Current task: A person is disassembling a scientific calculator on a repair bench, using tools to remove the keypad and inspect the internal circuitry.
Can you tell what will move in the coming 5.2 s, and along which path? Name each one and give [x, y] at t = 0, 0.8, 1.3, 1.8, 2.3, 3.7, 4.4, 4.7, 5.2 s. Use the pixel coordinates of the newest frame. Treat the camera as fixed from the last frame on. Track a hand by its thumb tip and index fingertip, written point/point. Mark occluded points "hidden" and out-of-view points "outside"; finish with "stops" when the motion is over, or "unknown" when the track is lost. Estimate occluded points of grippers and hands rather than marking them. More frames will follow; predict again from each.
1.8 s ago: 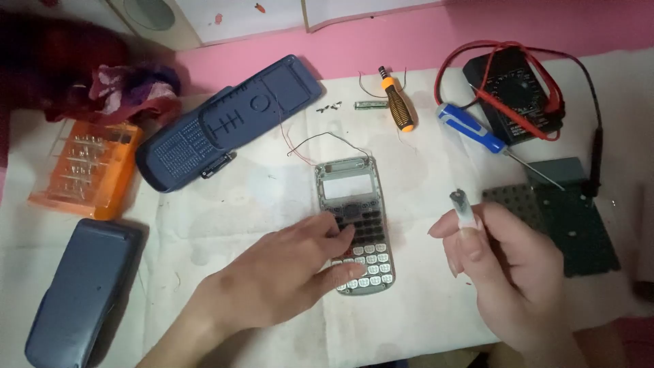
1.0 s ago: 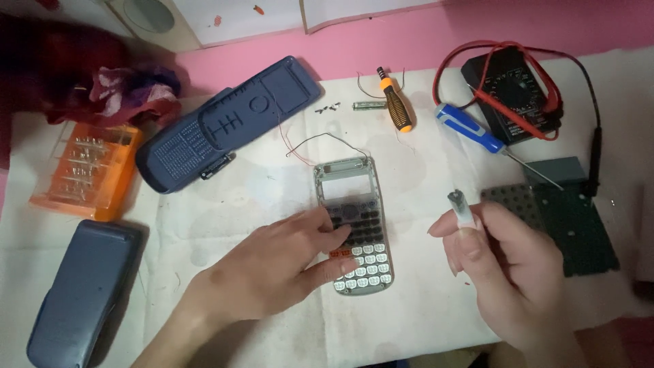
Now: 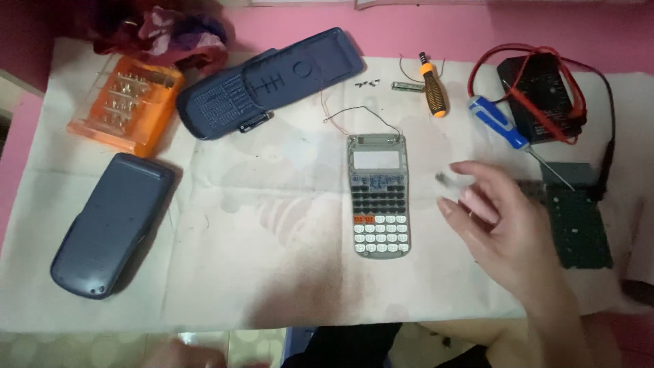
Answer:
pink-handled metal scraper tool: [476, 202] [495, 183] [496, 184] [487, 187] [487, 188] [486, 188] [470, 188] [457, 189] [422, 183]
left hand: [228, 325]/[224, 327] [364, 197]/[367, 191] [366, 196]/[369, 194] [365, 192]/[365, 192] [368, 195]/[364, 194] [370, 195]/[365, 190] [369, 198]/[367, 192] [370, 195]/[364, 192] [367, 186]/[366, 186]
right hand: [444, 209]/[454, 178] [480, 186]/[482, 169] [483, 184]/[484, 170] [473, 190]/[475, 172] [472, 193]/[473, 173] [471, 195]/[472, 172] [455, 196]/[454, 176] [445, 198]/[444, 176] [396, 197]/[406, 198]

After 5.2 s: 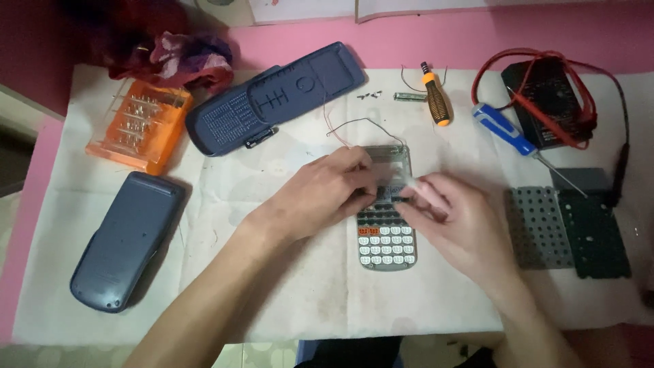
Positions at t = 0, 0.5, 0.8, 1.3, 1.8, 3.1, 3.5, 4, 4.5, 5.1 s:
pink-handled metal scraper tool: [426, 192] [394, 196] [394, 202] [411, 247] [440, 180] [400, 207] [400, 200] [403, 199] stops
small black calculator key: hidden hidden [372, 191] [355, 251] [404, 135] [382, 134] [385, 128] [388, 140] [389, 141] [389, 126]
left hand: [371, 197]/[370, 196] [366, 200]/[369, 189] [371, 194]/[372, 186] [359, 263]/[358, 235] [400, 141]/[398, 128] [384, 142]/[385, 136] [384, 141]/[384, 123] [389, 149]/[383, 98] [396, 155]/[387, 100] [391, 134]/[386, 119]
right hand: [400, 207]/[410, 207] [373, 204]/[384, 196] [379, 198]/[382, 194] [368, 256]/[365, 236] [434, 164]/[421, 163] [408, 197]/[385, 200] [405, 191]/[377, 191] [410, 192]/[381, 191] [412, 188]/[389, 189] [408, 189]/[388, 193]

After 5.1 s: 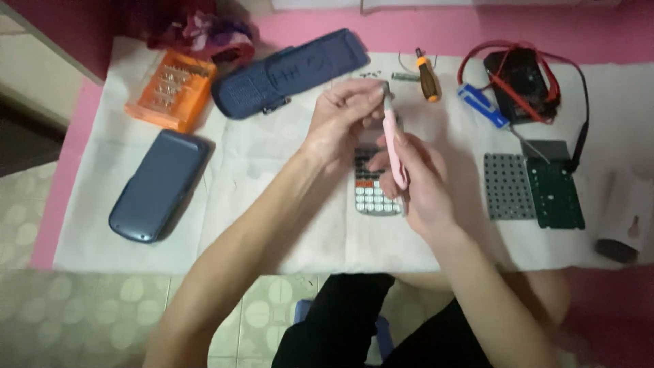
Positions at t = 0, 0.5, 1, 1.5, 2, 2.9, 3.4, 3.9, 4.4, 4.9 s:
pink-handled metal scraper tool: [393, 146] [396, 141] [392, 137] [390, 140] [389, 139] [449, 145] [428, 160] [441, 145] [424, 144] [418, 151]
small black calculator key: [384, 89] [385, 87] [385, 89] [382, 89] [380, 90] [395, 115] [402, 123] [404, 119] [398, 122] [392, 127]
left hand: [385, 94]/[382, 84] [382, 92]/[383, 84] [383, 95]/[378, 73] [381, 96]/[378, 79] [380, 96]/[377, 79] [393, 117]/[401, 95] [400, 129]/[410, 108] [396, 121]/[410, 85] [390, 126]/[396, 91] [385, 127]/[394, 91]
right hand: [398, 139]/[381, 145] [401, 132]/[384, 136] [397, 130]/[381, 135] [398, 132]/[379, 138] [397, 132]/[377, 138] [404, 136]/[429, 103] [407, 121]/[409, 118] [411, 118]/[413, 114] [406, 117]/[403, 114] [397, 124]/[396, 122]

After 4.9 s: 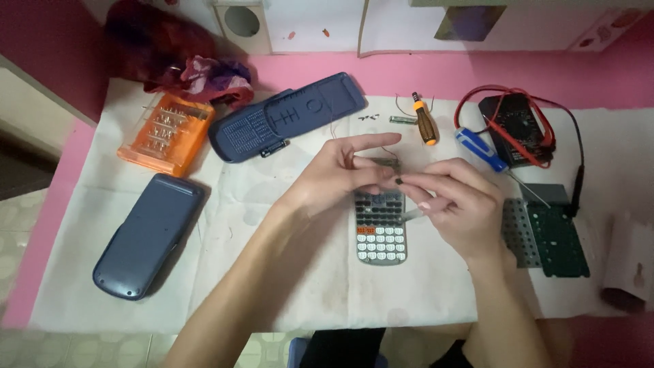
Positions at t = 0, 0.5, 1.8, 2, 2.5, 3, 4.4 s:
pink-handled metal scraper tool: [426, 208] [391, 213] [400, 231] [395, 230] [393, 230] [421, 217] [413, 223]
small black calculator key: [399, 181] [370, 205] hidden hidden hidden hidden hidden
left hand: [390, 178]/[397, 141] [362, 132]/[360, 112] [351, 126]/[343, 106] [351, 124]/[342, 105] [352, 125]/[343, 106] [350, 125]/[349, 106] [329, 121]/[331, 92]
right hand: [403, 178]/[403, 177] [377, 202]/[374, 201] [393, 225]/[378, 217] [394, 227]/[374, 214] [392, 225]/[371, 211] [417, 210]/[394, 207] [413, 218]/[384, 209]

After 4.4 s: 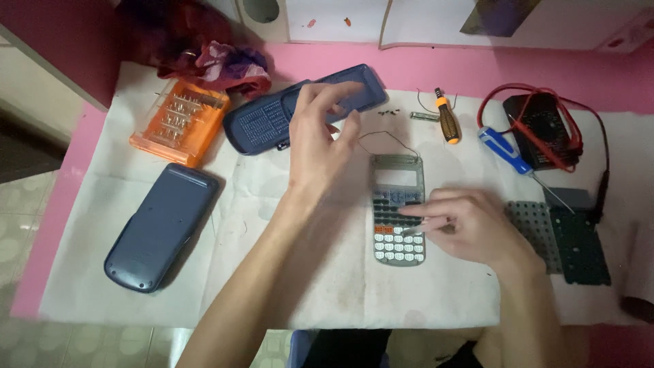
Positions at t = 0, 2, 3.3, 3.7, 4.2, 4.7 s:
pink-handled metal scraper tool: [433, 224] [325, 364] [461, 142] [445, 149] stops
left hand: [353, 115]/[358, 84] [350, 106]/[354, 77] [373, 206]/[375, 204] [377, 208]/[376, 204] stops
right hand: [434, 219]/[404, 209] outside [453, 148]/[458, 134] [442, 147]/[438, 136] stops

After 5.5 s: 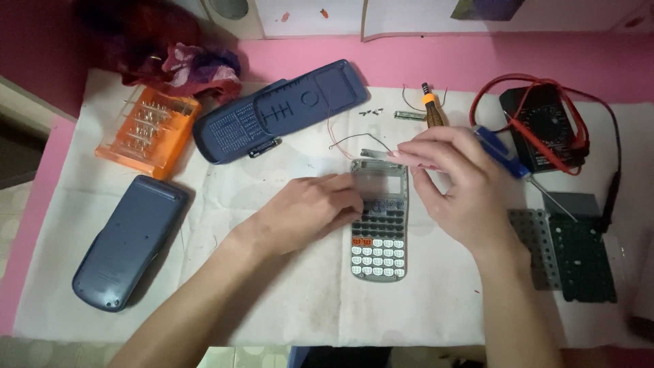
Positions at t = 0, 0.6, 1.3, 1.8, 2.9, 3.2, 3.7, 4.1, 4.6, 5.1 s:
pink-handled metal scraper tool: [411, 159] [458, 171] [462, 167] [438, 157] [390, 205] [386, 207] [484, 172] [478, 177] [486, 178] [488, 178]
small black calculator key: [359, 213] [351, 148] [412, 162] [364, 137] [364, 152] [360, 152] [362, 194] [363, 218] [367, 213] [363, 218]
left hand: [358, 213]/[353, 215] [347, 147]/[352, 154] [413, 168]/[414, 155] [363, 140]/[368, 135] [365, 157]/[369, 176] [362, 155]/[362, 176] [369, 234]/[373, 224] [358, 223]/[352, 222] [360, 222]/[358, 217] [356, 233]/[354, 223]
right hand: [414, 161]/[402, 147] [416, 177]/[411, 161] [411, 166]/[403, 170] [423, 187]/[430, 138] [391, 229]/[386, 192] [391, 233]/[384, 195] [478, 199]/[490, 155] [478, 198]/[483, 159] [482, 198]/[489, 163] [481, 198]/[489, 166]

